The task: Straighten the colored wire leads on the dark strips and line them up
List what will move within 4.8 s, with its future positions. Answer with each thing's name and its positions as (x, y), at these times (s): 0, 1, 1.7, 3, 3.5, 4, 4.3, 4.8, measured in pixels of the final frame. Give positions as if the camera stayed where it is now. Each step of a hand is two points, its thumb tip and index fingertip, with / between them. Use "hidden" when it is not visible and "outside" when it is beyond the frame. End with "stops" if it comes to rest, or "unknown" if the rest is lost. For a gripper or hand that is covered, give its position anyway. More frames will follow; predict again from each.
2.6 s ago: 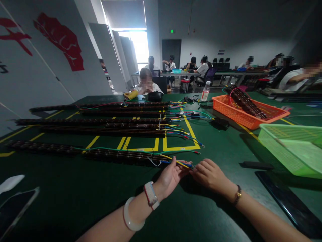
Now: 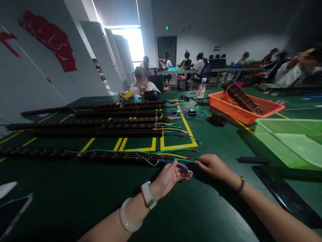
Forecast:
bunch of colored wire leads: (178, 162) (178, 162) (178, 163) (175, 158) (174, 160) (170, 160) (171, 160) (178, 164)
left hand: (177, 159)/(187, 168) (177, 160)/(185, 169) (191, 173)/(192, 190) (191, 172)/(191, 189) (184, 165)/(191, 183) (175, 158)/(184, 162) (175, 159)/(179, 159) (177, 160)/(183, 160)
right hand: (196, 162)/(202, 169) (186, 171)/(193, 182) (189, 171)/(194, 177) (175, 169)/(171, 150) (175, 166)/(179, 164) (176, 164)/(179, 166) (175, 164)/(175, 163) (235, 178)/(233, 166)

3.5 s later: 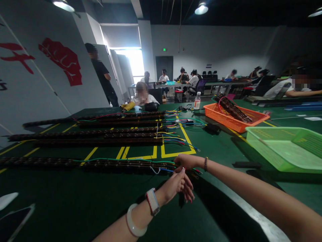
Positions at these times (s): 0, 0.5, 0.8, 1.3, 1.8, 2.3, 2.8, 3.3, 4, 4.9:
left hand: (184, 169)/(192, 186) (176, 163)/(184, 167) (176, 164)/(180, 165) (178, 165)/(183, 165) (178, 165)/(183, 165) (178, 165)/(181, 167) (177, 165)/(182, 166) (175, 164)/(179, 165) (174, 164)/(176, 166) (173, 163)/(180, 166)
right hand: (176, 172)/(180, 170) (177, 170)/(180, 172) (176, 170)/(176, 170) (230, 180)/(228, 169) (237, 196)/(233, 181) (177, 174)/(177, 169) (174, 170)/(177, 173) (176, 172)/(174, 169) (177, 173)/(178, 172) (184, 174)/(180, 171)

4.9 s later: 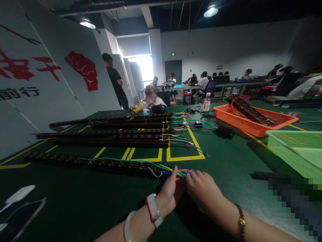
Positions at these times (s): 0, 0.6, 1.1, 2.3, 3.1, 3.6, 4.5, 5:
bunch of colored wire leads: (177, 173) (177, 174) (179, 174) (183, 174) (183, 173) (184, 170) stops
right hand: (191, 181)/(187, 177) (190, 183)/(186, 182) (192, 180)/(189, 177) (192, 159)/(191, 160) (193, 190)/(194, 188) (194, 165)/(200, 172) (192, 165)/(198, 172) (192, 168)/(200, 175)

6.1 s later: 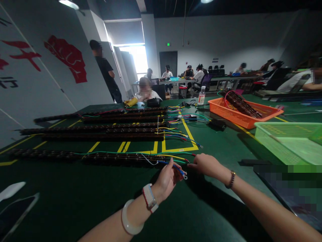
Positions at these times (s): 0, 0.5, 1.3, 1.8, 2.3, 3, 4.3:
bunch of colored wire leads: (177, 163) (177, 163) (176, 162) (176, 162) (176, 160) (176, 162) (170, 164)
left hand: (172, 158)/(179, 166) (172, 158)/(180, 166) (181, 162)/(189, 182) (182, 162)/(189, 182) (182, 162)/(189, 182) (181, 161)/(189, 177) (177, 162)/(178, 165)
right hand: (189, 165)/(198, 172) (183, 171)/(194, 174) (185, 166)/(192, 174) (183, 163)/(191, 170) (181, 160)/(180, 156) (181, 165)/(182, 169) (179, 174)/(176, 169)

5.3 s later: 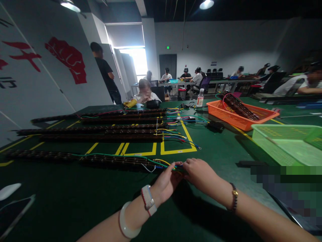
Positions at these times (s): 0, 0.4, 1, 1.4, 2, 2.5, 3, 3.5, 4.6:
left hand: (176, 164)/(180, 164) (176, 163)/(177, 165) (174, 160)/(179, 164) (173, 159)/(181, 164) (173, 159)/(180, 163) (174, 160)/(181, 159) (174, 160)/(181, 164) (175, 161)/(181, 166) (175, 163)/(181, 170)
right hand: (186, 173)/(182, 168) (189, 173)/(187, 171) (189, 153)/(190, 153) (187, 152)/(186, 152) (187, 173)/(189, 172) (185, 164)/(191, 168) (184, 156)/(189, 161) (183, 161)/(190, 168) (188, 168)/(198, 175)

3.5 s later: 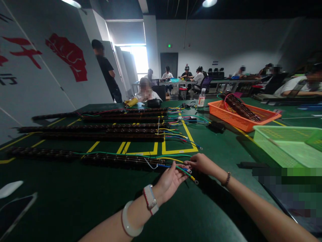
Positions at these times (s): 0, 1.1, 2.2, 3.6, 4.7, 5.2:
left hand: (176, 161)/(182, 166) (177, 163)/(183, 170) (175, 162)/(182, 170) (187, 170)/(190, 189) (188, 168)/(190, 188) (186, 168)/(191, 182)
right hand: (185, 161)/(191, 168) (190, 168)/(199, 176) (184, 178)/(193, 188) (186, 173)/(193, 179) (181, 158)/(178, 156) (171, 171)/(178, 168)

